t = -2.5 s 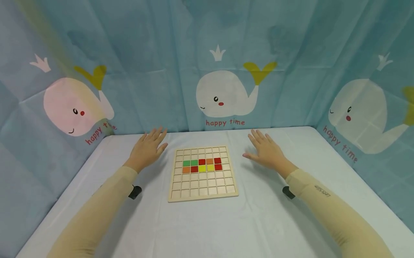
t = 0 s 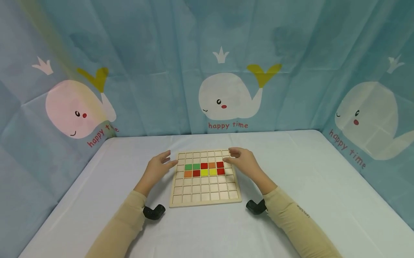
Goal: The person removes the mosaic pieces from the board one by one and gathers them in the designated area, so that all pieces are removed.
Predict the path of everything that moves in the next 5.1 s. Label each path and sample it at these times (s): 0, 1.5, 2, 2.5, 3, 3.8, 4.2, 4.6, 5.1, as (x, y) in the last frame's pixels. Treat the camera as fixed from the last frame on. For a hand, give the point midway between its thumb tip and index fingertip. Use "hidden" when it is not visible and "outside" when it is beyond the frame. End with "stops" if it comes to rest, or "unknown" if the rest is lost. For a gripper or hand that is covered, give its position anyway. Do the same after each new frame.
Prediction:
left hand: (168, 156) (170, 167) (171, 170) stops
right hand: (222, 155) (218, 162) (218, 164) (218, 164) (217, 164) (218, 162) (218, 161) (218, 160) (224, 158)

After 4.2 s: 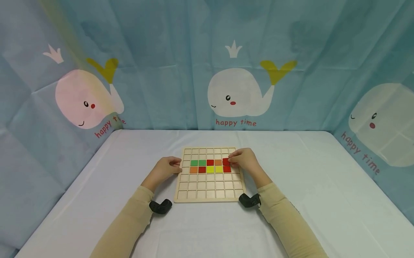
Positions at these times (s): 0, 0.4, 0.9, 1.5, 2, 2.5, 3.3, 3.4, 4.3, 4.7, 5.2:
red square mosaic tile: (226, 161) (227, 160) (232, 158) (242, 158) (249, 156) (254, 156) (253, 158) stops
right hand: (224, 159) (225, 158) (231, 156) (241, 155) (248, 154) (253, 154) (253, 155) stops

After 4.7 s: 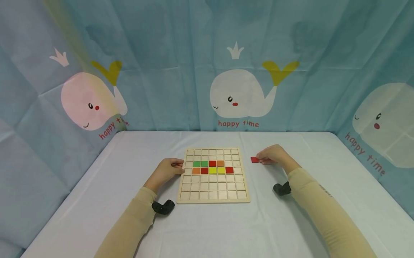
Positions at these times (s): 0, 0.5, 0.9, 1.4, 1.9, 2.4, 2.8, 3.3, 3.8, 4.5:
right hand: (254, 158) (254, 159) (257, 154) (248, 154) (241, 155) (234, 156) (229, 157) (224, 159) (221, 160) (218, 162)

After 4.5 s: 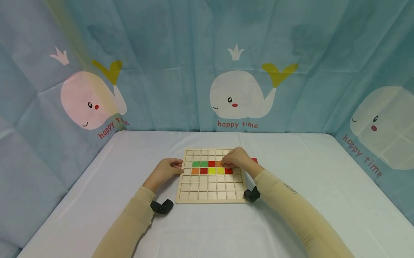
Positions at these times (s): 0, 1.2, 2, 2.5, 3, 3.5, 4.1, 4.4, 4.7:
orange square mosaic tile: (219, 163) (220, 163) (223, 162) (230, 161) (237, 163) (242, 165) (251, 166) (256, 166) (260, 166)
right hand: (217, 162) (216, 161) (221, 160) (228, 160) (235, 162) (241, 164) (249, 165) (255, 165) (259, 165)

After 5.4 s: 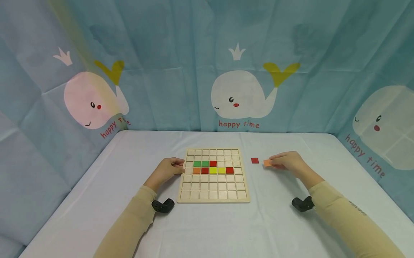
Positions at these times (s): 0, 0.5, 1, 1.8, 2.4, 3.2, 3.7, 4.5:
right hand: (267, 161) (268, 159) (268, 157) (268, 157) (268, 158) (267, 154) (255, 155) (237, 155)

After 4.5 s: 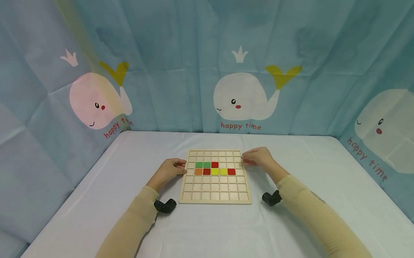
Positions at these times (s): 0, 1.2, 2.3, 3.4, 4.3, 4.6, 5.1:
red square mosaic tile: (215, 165) (215, 165) (215, 165) (215, 164) (216, 162) (223, 161) (230, 160)
right hand: (239, 156) (220, 159) (215, 161) (212, 163) (213, 160) (220, 159) (227, 158)

